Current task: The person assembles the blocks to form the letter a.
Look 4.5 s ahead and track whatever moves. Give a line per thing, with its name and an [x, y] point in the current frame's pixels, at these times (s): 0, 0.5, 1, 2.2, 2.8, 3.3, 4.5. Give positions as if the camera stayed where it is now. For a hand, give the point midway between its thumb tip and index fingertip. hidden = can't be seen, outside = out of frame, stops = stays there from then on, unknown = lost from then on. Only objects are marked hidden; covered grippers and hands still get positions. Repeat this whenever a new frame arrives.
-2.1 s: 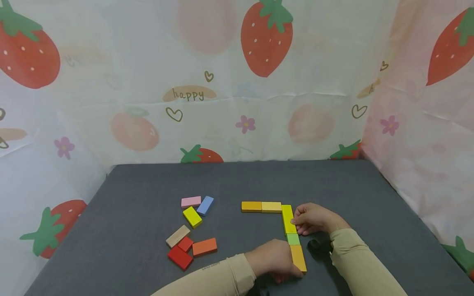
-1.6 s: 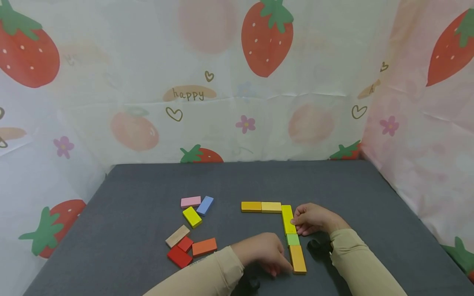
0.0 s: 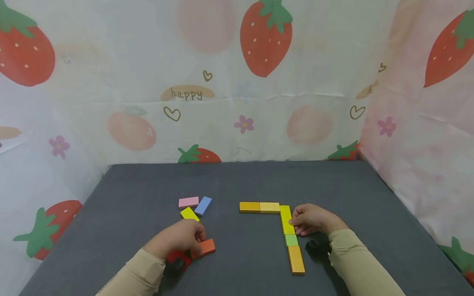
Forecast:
red-orange block: [204, 247] [204, 248] [215, 242] [271, 234] stops
left hand: [203, 240] [205, 242] [216, 234] [268, 225] [269, 225] [269, 225] [245, 210]

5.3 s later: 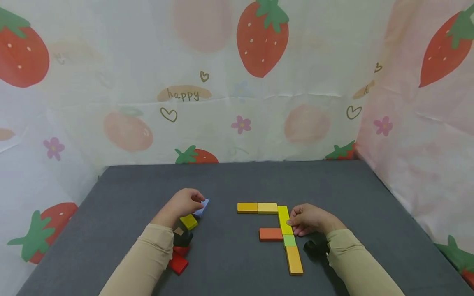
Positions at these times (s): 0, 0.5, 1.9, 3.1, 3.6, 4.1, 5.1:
blue block: [202, 207] [202, 207] [206, 207] [234, 218] [246, 230] [247, 235] [249, 234]
left hand: [203, 200] [198, 200] [207, 202] [232, 213] [243, 223] [245, 228] [247, 227]

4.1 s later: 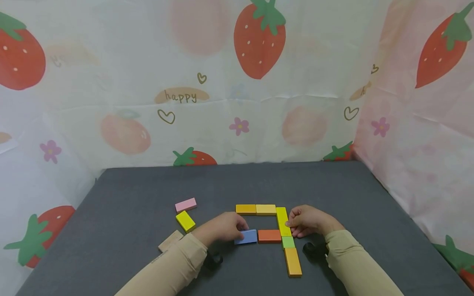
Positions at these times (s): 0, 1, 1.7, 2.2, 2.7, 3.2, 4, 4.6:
left hand: [244, 229] [246, 228] [245, 229] [231, 217] [206, 212] [183, 221] [170, 238] [173, 237]

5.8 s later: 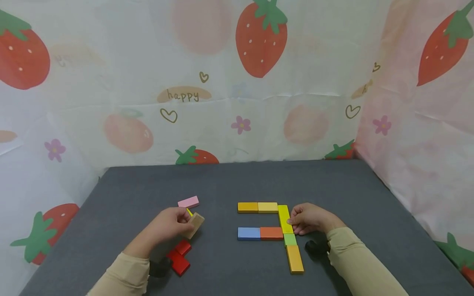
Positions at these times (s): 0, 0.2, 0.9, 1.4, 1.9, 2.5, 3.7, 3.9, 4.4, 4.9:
natural wood block: [193, 225] [204, 227] [225, 238] [229, 240] [229, 241] stops
left hand: [192, 220] [204, 219] [225, 227] [229, 229] [230, 229] [230, 231] [216, 220] [205, 212] [187, 209] [186, 213]

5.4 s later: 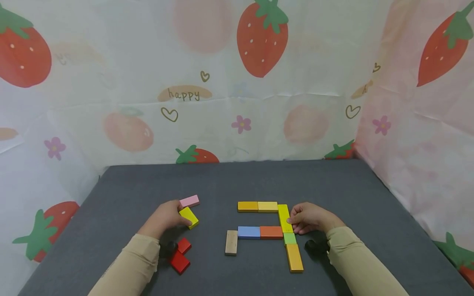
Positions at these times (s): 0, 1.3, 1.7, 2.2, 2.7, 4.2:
yellow block: [190, 218] [210, 226] [220, 235] [231, 253] [233, 264] [236, 269]
left hand: [188, 213] [208, 215] [217, 223] [225, 238] [226, 249] [225, 257]

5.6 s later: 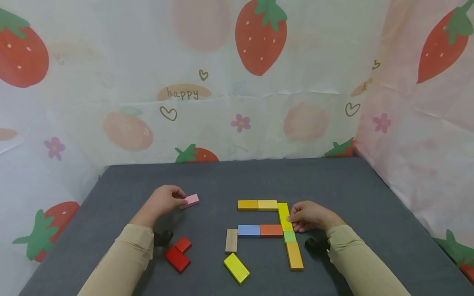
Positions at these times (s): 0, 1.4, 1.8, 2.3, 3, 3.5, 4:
pink block: [190, 201] [193, 203] [213, 204] [237, 219] [262, 254] [269, 266] [272, 270]
left hand: [188, 197] [193, 200] [212, 201] [233, 215] [256, 245] [264, 257] [267, 261]

